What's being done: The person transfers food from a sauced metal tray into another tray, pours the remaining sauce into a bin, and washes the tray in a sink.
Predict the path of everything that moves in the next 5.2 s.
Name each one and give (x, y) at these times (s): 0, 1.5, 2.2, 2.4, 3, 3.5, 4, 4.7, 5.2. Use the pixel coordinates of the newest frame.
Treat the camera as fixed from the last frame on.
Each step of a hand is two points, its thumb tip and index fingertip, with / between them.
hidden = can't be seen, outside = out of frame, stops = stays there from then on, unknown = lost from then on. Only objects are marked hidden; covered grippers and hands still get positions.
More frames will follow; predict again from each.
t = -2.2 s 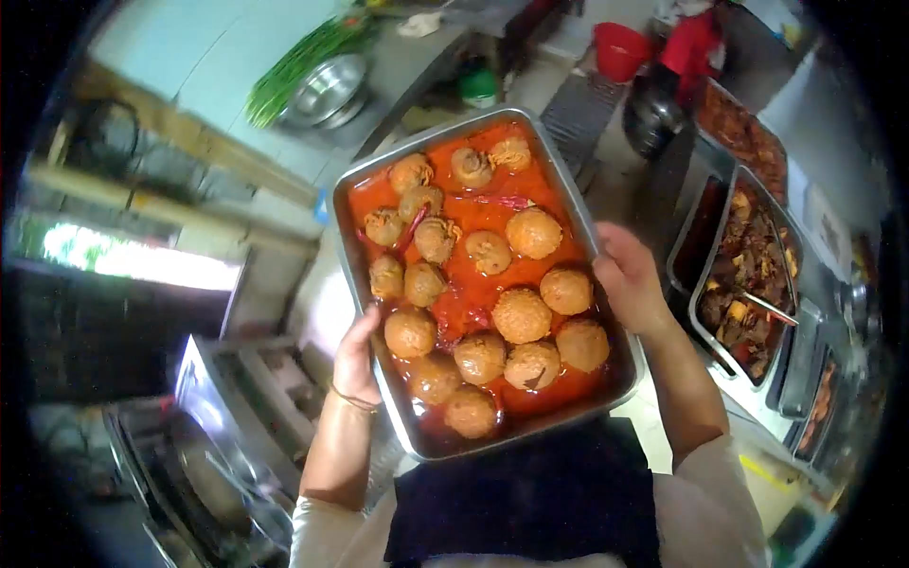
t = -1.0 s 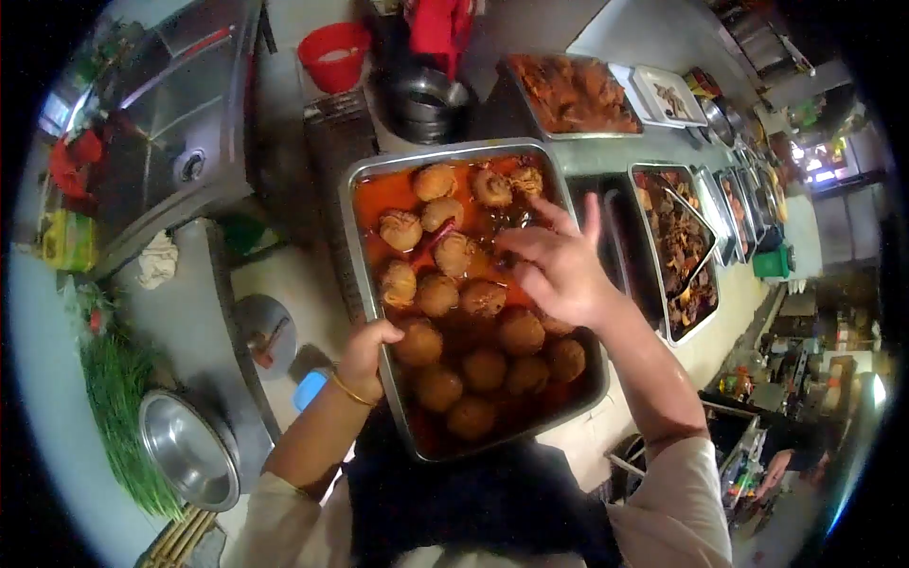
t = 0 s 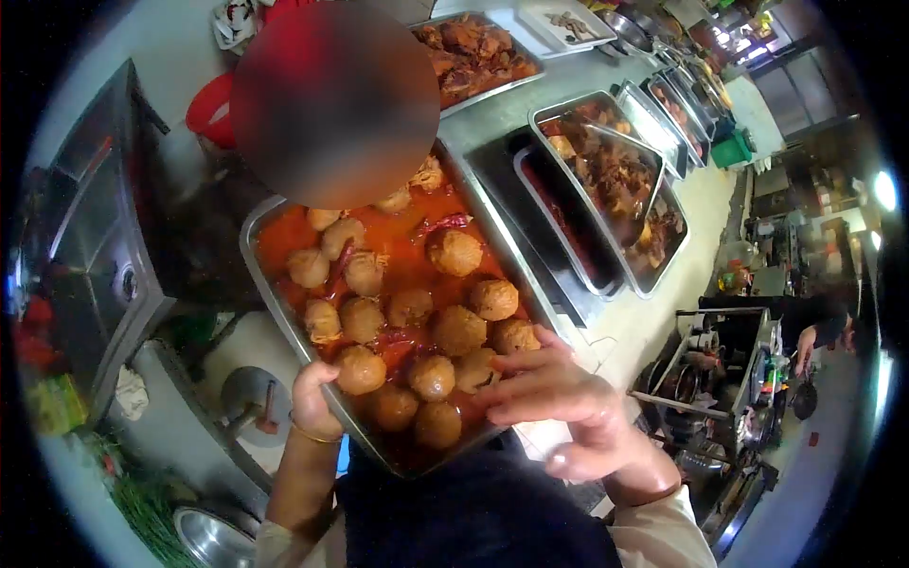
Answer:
metal tray with red sauce: (405, 305) (744, 387) (770, 359) (770, 323) (751, 209) (721, 167) (692, 146) (683, 140) (684, 143)
large meatball: (494, 300) (780, 400) (783, 286) (781, 267) (774, 227) (744, 173) (716, 141) (716, 143) (722, 138)
large meatball: (514, 338) (722, 421) (740, 382) (743, 351) (753, 253) (732, 196) hidden hidden (717, 159)
large meatball: (454, 251) (719, 346) (753, 335) (752, 305) (741, 213) (710, 167) (683, 143) (678, 130) (678, 130)
large meatball: (459, 329) (736, 404) (759, 368) (760, 334) (753, 231) (727, 183) (700, 156) (695, 146) (695, 146)
large split meatball: (477, 369) (738, 445) (758, 393) (760, 356) (760, 245) (739, 196) (713, 168) (710, 160) (710, 160)
large meatball: (432, 376) (709, 435) (753, 376) (753, 337) (744, 236) (723, 198) (698, 173) (692, 164) (692, 164)
large meatball: (393, 406) (700, 462) (740, 306) (742, 281) (742, 233) (723, 205) (698, 182) stops
large meatball: (358, 369) (710, 420) (739, 273) (740, 251) (739, 211) (714, 186) (687, 166) stops
large meatball: (438, 425) (695, 484) (741, 333) (744, 307) (745, 253) (730, 216) (707, 191) (704, 182) (704, 182)
small stuffed ball: hidden hidden hidden hidden hidden (700, 124) (683, 110) (656, 92) (656, 92)
small stuffed ball: hidden hidden hidden hidden hidden (695, 127) (678, 115) (652, 98) (652, 98)
small stuffed ball: hidden hidden hidden hidden hidden (689, 122) (654, 104) (646, 102) (646, 102)
small stuffed ball: hidden hidden hidden hidden hidden (694, 136) (662, 118) hidden hidden
small stuffed ball: (364, 273) hidden hidden hidden hidden (700, 153) (670, 133) (662, 127) (662, 127)
small stuffed ball: (362, 319) hidden hidden hidden hidden (706, 169) (677, 148) (671, 144) (671, 144)
small stuffed ball: (409, 308) hidden hidden hidden hidden (708, 173) (681, 150) (673, 142) (673, 142)
small stuffed ball: (308, 267) hidden hidden hidden hidden (692, 142) (660, 126) stops
small stuffed ball: (322, 319) hidden hidden hidden hidden (696, 165) (666, 147) stops
left hand: (331, 369)/(355, 328) (717, 402)/(694, 365) (766, 325)/(749, 330) (759, 288)/(744, 296) (735, 189)/(717, 180) (696, 172)/(692, 176) (672, 155)/(669, 157) (684, 145)/(673, 148) (681, 146)/(674, 147)
right hand: (544, 470)/(501, 417) (776, 391)/(767, 375) (789, 376)/(782, 373) (790, 341)/(783, 341) (774, 232)/(767, 232) (748, 173)/(743, 175) (715, 141)/(710, 142) (707, 157)/(704, 143) (715, 140)/(708, 132)

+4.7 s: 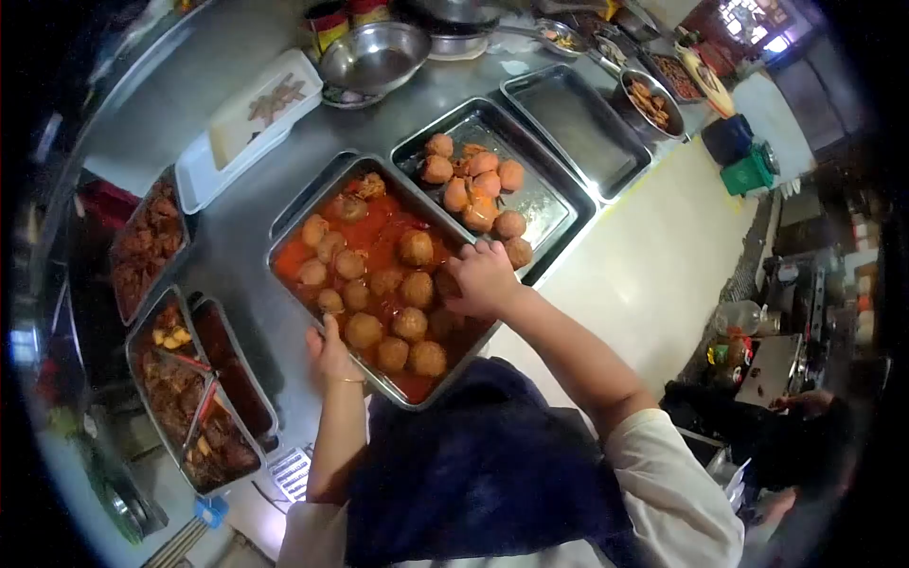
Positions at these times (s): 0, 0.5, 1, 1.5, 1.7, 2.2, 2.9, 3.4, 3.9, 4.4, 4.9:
large meatball: (452, 281) (472, 265) (537, 178) stops
large meatball: hidden (482, 303) (475, 299) (521, 227) (527, 225) (542, 221) (542, 221) (542, 221) (542, 221) hidden hidden
large meatball: (415, 247) (415, 247) (415, 247) (415, 247) (415, 247) (426, 242) (512, 192) stops
large meatball: (416, 290) (416, 290) (416, 290) (416, 290) (416, 290) (416, 290) (412, 284) (481, 214) hidden hidden hidden
large split meatball: (445, 322) (445, 322) (445, 322) (445, 322) (445, 322) (445, 322) (445, 322) (445, 322) (437, 311) (538, 226) (538, 243)
large meatball: (409, 324) (409, 324) (409, 324) (409, 324) (409, 324) (409, 324) (409, 324) (409, 324) (409, 324) (409, 324) (416, 303)
right hand: (457, 300)/(461, 268) (475, 264)/(483, 239) (484, 306)/(479, 279) (514, 234)/(517, 203) (524, 210)/(530, 184) (432, 255)/(419, 242) (423, 300)/(411, 274) (472, 237)/(479, 195) (448, 324)/(436, 305) (535, 241)/(543, 211) (417, 310)/(410, 289)

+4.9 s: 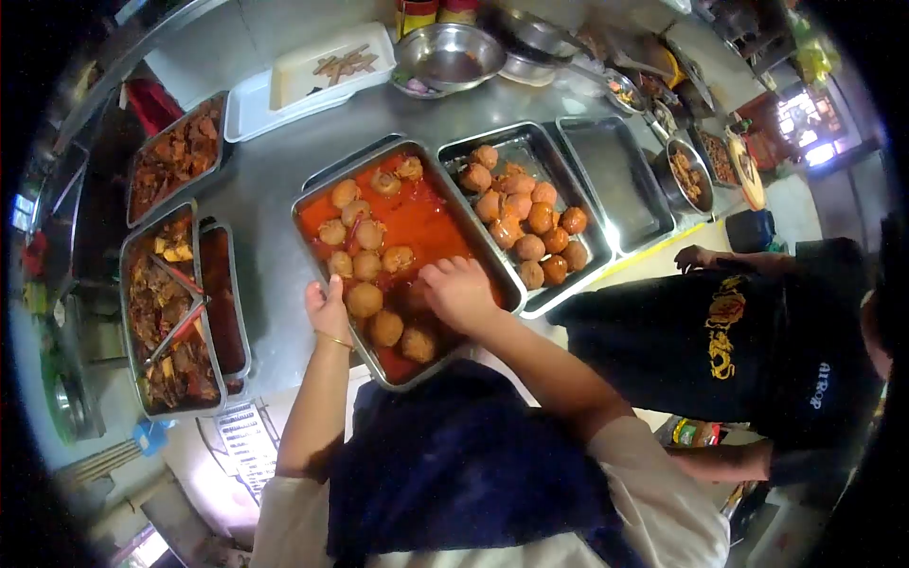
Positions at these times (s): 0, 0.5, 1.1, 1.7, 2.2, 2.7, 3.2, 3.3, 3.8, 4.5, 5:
large meatball: (423, 293) (510, 244) hidden hidden hidden hidden hidden hidden hidden hidden hidden
large meatball: (385, 328) (385, 328) (385, 328) (405, 306) (523, 173) (522, 160) stops
large meatball: (364, 300) (364, 300) (364, 300) (364, 300) (364, 300) (366, 303) (394, 294) (399, 293) (427, 277) (450, 241) (468, 232)
right hand: (424, 298)/(424, 276) (496, 258)/(503, 240) (438, 294)/(433, 274) (404, 322)/(402, 292) (514, 170)/(519, 159) (375, 309)/(357, 285) (404, 303)/(394, 276) (416, 310)/(402, 283) (428, 288)/(423, 277) (450, 247)/(444, 219) (470, 246)/(466, 207)

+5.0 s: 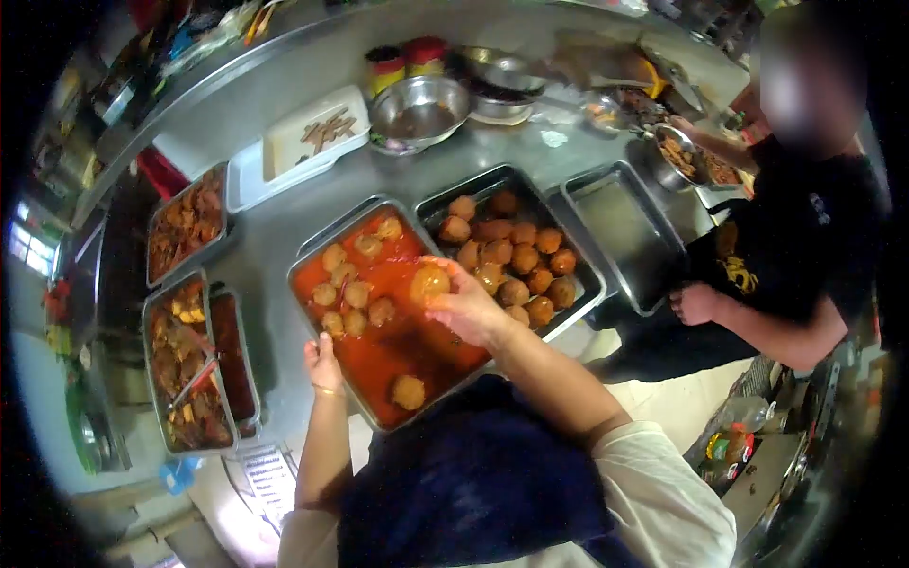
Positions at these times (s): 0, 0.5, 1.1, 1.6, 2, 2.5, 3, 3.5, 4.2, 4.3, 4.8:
large meatball: (430, 285) (415, 313) (479, 260) (522, 213) stops
large meatball: (408, 392) (408, 392) (408, 392) (408, 392) (404, 395) (396, 339) (414, 311) (439, 282) (499, 188) (485, 190) (470, 202)
right hand: (430, 299)/(426, 261) (412, 325)/(409, 297) (488, 256)/(481, 249) (513, 215)/(516, 202) (412, 408)/(400, 403) (397, 354)/(381, 326) (415, 327)/(410, 300) (434, 275)/(427, 274) (489, 183)/(492, 181) (493, 194)/(495, 180) (475, 207)/(465, 184)

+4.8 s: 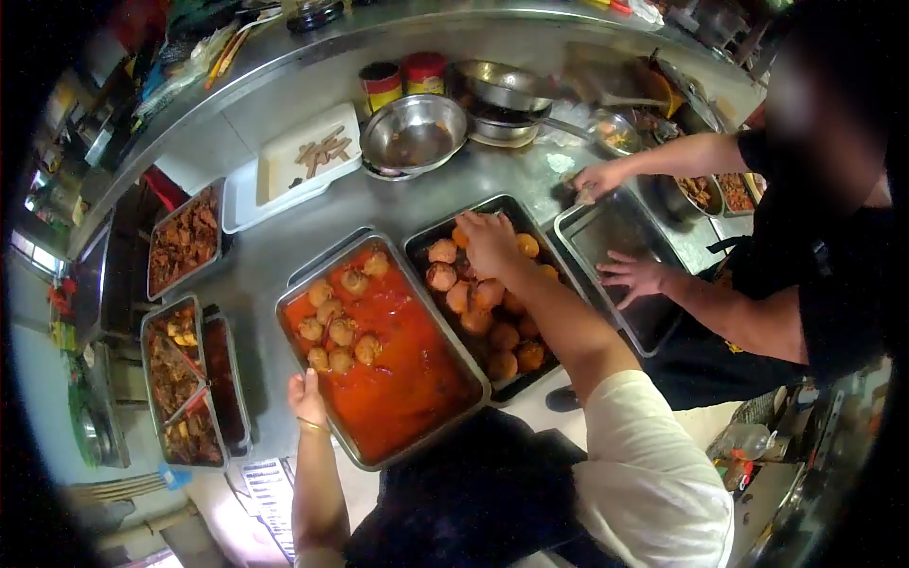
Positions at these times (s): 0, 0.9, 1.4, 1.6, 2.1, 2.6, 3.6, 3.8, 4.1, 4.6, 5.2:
metal tray with red sauce: (381, 349) (374, 351) (374, 354) (365, 358) (348, 376) (385, 438) (388, 483) (389, 484) (391, 485) (379, 479) (381, 474)
small stuffed ball: (375, 264) (375, 264) (362, 272) (356, 276) (341, 286) (333, 363) (383, 365) (383, 365) (383, 365) hidden hidden
small stuffed ball: (354, 281) (354, 281) (342, 289) (337, 293) (324, 302) (327, 387) (360, 370) (360, 370) (360, 370) hidden hidden
small stuffed ball: (320, 293) (320, 293) (309, 302) (305, 306) (294, 316) (303, 409) (314, 443) (323, 431) (325, 404) (391, 341) hidden
small stuffed ball: (329, 310) (329, 310) (320, 320) (316, 324) (305, 335) (321, 421) (333, 457) (340, 450) (338, 430) (403, 358) hidden
small stuffed ball: (343, 329) (343, 329) (336, 340) (333, 344) (326, 356) (347, 427) (358, 467) (364, 473) (359, 475) (354, 470) (348, 471)
small stuffed ball: (341, 358) (341, 358) (334, 369) (331, 374) (323, 386) (361, 457) (369, 494) (371, 501) (368, 503) (364, 497) (362, 504)
small stuffed ball: (367, 347) (367, 347) (361, 357) (359, 361) (352, 372) (380, 431) (389, 470) (391, 473) (388, 474) (382, 467) (382, 458)
small stuffed ball: (311, 327) (311, 327) (301, 338) (297, 343) (287, 356) (314, 446) (323, 480) (323, 481) (321, 482) (316, 478) (312, 481)
small stuffed ball: (320, 357) (320, 357) (311, 369) (308, 374) (298, 388) (340, 467) (348, 502) (346, 503) (344, 503) (340, 499) (336, 503)
left hand: (310, 371)/(306, 379) (315, 369)/(310, 372) (316, 368)/(320, 380) (304, 372)/(308, 379) (309, 417)/(301, 388) (360, 491)/(339, 467) (367, 525)/(348, 505) (367, 526)/(348, 505) (364, 526)/(345, 503) (360, 522)/(340, 502) (355, 523)/(341, 498)
right hand: (468, 244)/(458, 219) (399, 366)/(393, 349) (448, 332)/(451, 319) (439, 343)/(442, 334) (382, 335)/(366, 308) (342, 401)/(324, 374) (338, 458)/(319, 461) (362, 463)/(332, 453) (345, 455)/(318, 430) (385, 380)/(374, 353) (382, 507)/(352, 492)

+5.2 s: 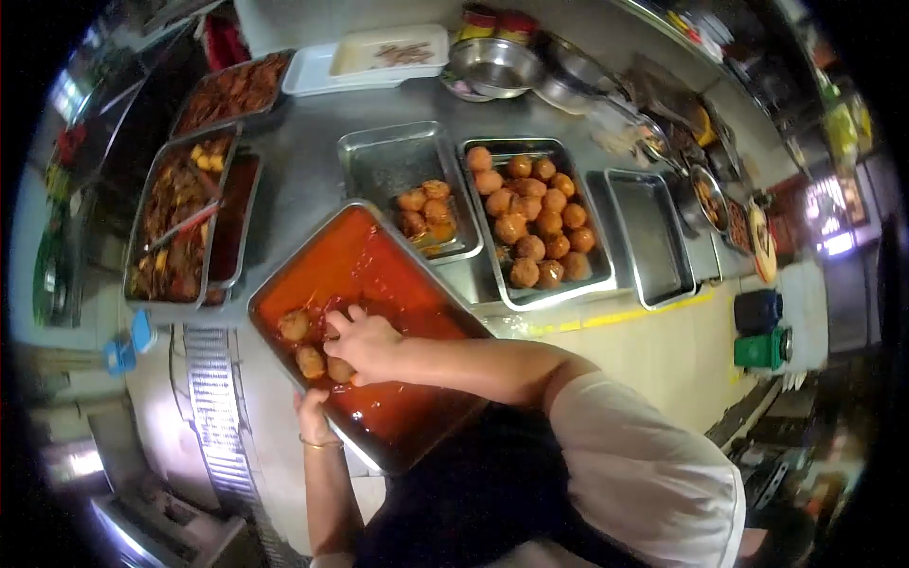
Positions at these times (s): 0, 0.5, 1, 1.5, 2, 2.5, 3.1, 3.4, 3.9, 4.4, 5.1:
metal tray with red sauce: (375, 338) (387, 316) (385, 311) (391, 307) (396, 320) (359, 364) (271, 476) (227, 504) (169, 497) (185, 498) (490, 524)
small stuffed ball: (338, 327) (377, 251) (402, 175) hidden hidden hidden hidden hidden hidden hidden hidden
small stuffed ball: (341, 368) (356, 267) (396, 173) hidden hidden hidden hidden hidden hidden hidden hidden
small stuffed ball: (378, 321) (391, 301) hidden hidden hidden hidden hidden hidden hidden hidden hidden
small stuffed ball: (294, 325) (302, 303) (308, 307) (308, 298) (337, 215) (364, 160) hidden hidden hidden hidden hidden
small stuffed ball: (310, 362) (318, 340) (327, 341) (329, 336) (344, 234) (368, 170) hidden hidden hidden hidden hidden
left hand: (325, 391)/(317, 359) (330, 370)/(327, 337) (342, 370)/(327, 349) (346, 366)/(330, 340) (350, 378)/(335, 349) (339, 436)/(319, 413) (278, 533)/(259, 518) (235, 550)/(220, 537) (176, 547)/(155, 528) (157, 517)/(135, 482) (395, 521)/(403, 476)
right hand: (363, 376)/(336, 350) (362, 290)/(351, 253) (394, 181)/(403, 156) (349, 337)/(314, 316) (350, 245)/(335, 217) (361, 171)/(362, 144) (260, 421)/(229, 401) (224, 444)/(210, 430) (163, 454)/(152, 437) (219, 480)/(209, 452) (565, 520)/(570, 499)

